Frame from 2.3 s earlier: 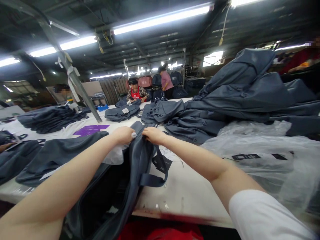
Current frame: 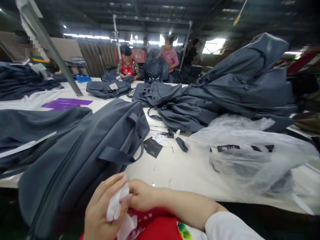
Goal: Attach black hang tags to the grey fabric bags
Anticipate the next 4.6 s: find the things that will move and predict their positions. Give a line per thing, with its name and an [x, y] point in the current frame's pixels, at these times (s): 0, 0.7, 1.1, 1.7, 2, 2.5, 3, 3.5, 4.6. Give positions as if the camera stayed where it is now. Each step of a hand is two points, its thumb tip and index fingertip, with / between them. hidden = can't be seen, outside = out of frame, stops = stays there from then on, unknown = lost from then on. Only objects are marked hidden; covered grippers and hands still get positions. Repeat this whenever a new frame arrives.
black hang tag with white card and string: [154, 148] [154, 148] [162, 143] [145, 147] [147, 149] [142, 149] [147, 152] [149, 161] [145, 176]
black hang tag: [150, 145] [150, 145] [150, 145] [143, 142] [143, 145] [135, 140] [145, 144] [149, 145] [150, 145]
crumpled white cloth: [119, 208] [132, 212] [130, 206] [141, 175] [141, 182] [138, 170] [139, 166] [129, 160] [119, 189]
left hand: [128, 194]/[127, 181] [131, 202]/[134, 203] [136, 186]/[141, 183] [148, 159]/[148, 155] [148, 157]/[150, 160] [142, 155]/[142, 156] [138, 164]/[140, 146] [128, 158]/[134, 150] [134, 175]/[133, 178]
right hand: [120, 204]/[121, 205] [169, 146]/[167, 146] [165, 133]/[165, 136] [151, 150]/[151, 151] [150, 155]/[151, 157] [146, 156]/[147, 163] [146, 151]/[146, 154] [151, 156]/[149, 149] [153, 175]/[146, 168]

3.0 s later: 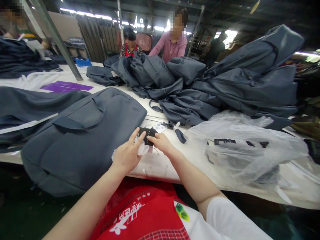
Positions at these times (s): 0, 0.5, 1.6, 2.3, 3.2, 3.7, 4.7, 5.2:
black hang tag with white card and string: [147, 139] [149, 148] [144, 161] [138, 169] [139, 167] [138, 175] [69, 192] [34, 212]
crumpled white cloth: [140, 151] [130, 146] [120, 170] [116, 178] [117, 180] [116, 186] [54, 208] [3, 236]
left hand: [139, 149]/[142, 133] [129, 144]/[135, 137] [134, 159]/[133, 162] [136, 168]/[135, 169] [136, 166]/[135, 167] [130, 174]/[132, 173] [69, 178]/[71, 166] [15, 193]/[33, 192]
right hand: [147, 138]/[147, 142] [151, 144]/[149, 137] [152, 161]/[146, 154] [150, 141]/[150, 141] [147, 155]/[149, 157] [142, 168]/[146, 171] [74, 142]/[61, 139] [66, 121]/[70, 122]

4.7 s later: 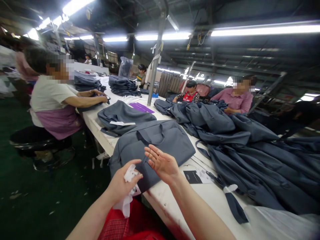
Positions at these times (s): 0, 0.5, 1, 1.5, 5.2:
grey fabric bag: [153, 150] [151, 152] [156, 160] [185, 176] [156, 169]
black hang tag with white card and string: [134, 187] [116, 185] [127, 178] [140, 183] [145, 163]
crumpled white cloth: [127, 192] [107, 189] [125, 174] [163, 191] [118, 162]
left hand: [142, 176]/[142, 166] [123, 166]/[123, 170] [131, 154]/[130, 151] [162, 181]/[170, 165] [130, 143]/[129, 147]
right hand: [158, 153]/[151, 146] [148, 133]/[149, 134] [180, 155]/[173, 171] [207, 194]/[194, 193] [148, 161]/[145, 161]

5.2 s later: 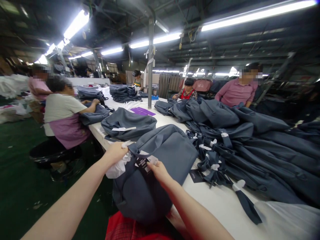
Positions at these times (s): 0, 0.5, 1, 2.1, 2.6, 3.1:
grey fabric bag: [155, 170] [154, 170] [152, 169] [156, 177] [159, 153] [138, 108]
black hang tag with white card and string: [145, 165] [144, 165] [138, 170] [172, 216] [180, 171] [127, 103]
crumpled white cloth: [118, 166] [104, 170] [110, 179] [156, 219] [146, 180] [138, 146]
left hand: [128, 147]/[128, 151] [124, 157]/[121, 158] [131, 165]/[127, 166] [166, 214]/[156, 222] unknown
right hand: [146, 163]/[145, 164] [151, 166]/[152, 169] [182, 171]/[183, 171] [200, 178]/[204, 177] [175, 155]/[172, 152] [160, 150]/[158, 150]

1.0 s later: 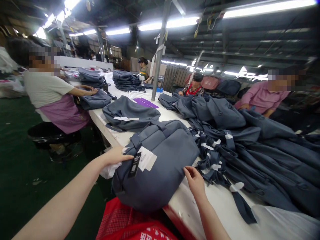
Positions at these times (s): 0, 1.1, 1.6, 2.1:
grey fabric bag: [155, 163] [161, 173] [165, 148] [149, 96]
black hang tag with white card and string: [140, 162] [177, 215] [187, 169] [137, 89]
crumpled white cloth: [111, 168] [158, 214] [151, 175] [145, 139]
left hand: [133, 156]/[129, 157] [169, 211]/[157, 217] unknown
right hand: [184, 168]/[184, 167] [202, 177]/[206, 176] [181, 152]/[177, 148] [166, 145]/[163, 144]

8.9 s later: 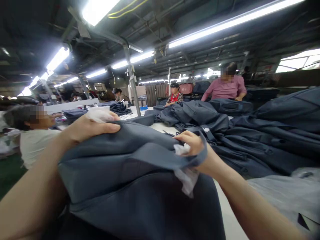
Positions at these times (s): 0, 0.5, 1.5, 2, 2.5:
grey fabric bag: [142, 183] [172, 164] [175, 181] [172, 183] [179, 176]
crumpled white cloth: [111, 130] [117, 124] [171, 149] [195, 160] [182, 137]
crumpled white cloth: [186, 172] [196, 137] [286, 204] [221, 179] [218, 169]
right hand: [176, 152]/[177, 140] [187, 126]/[190, 124] [257, 187]/[247, 169] [210, 165]/[209, 144] [214, 157]/[211, 146]

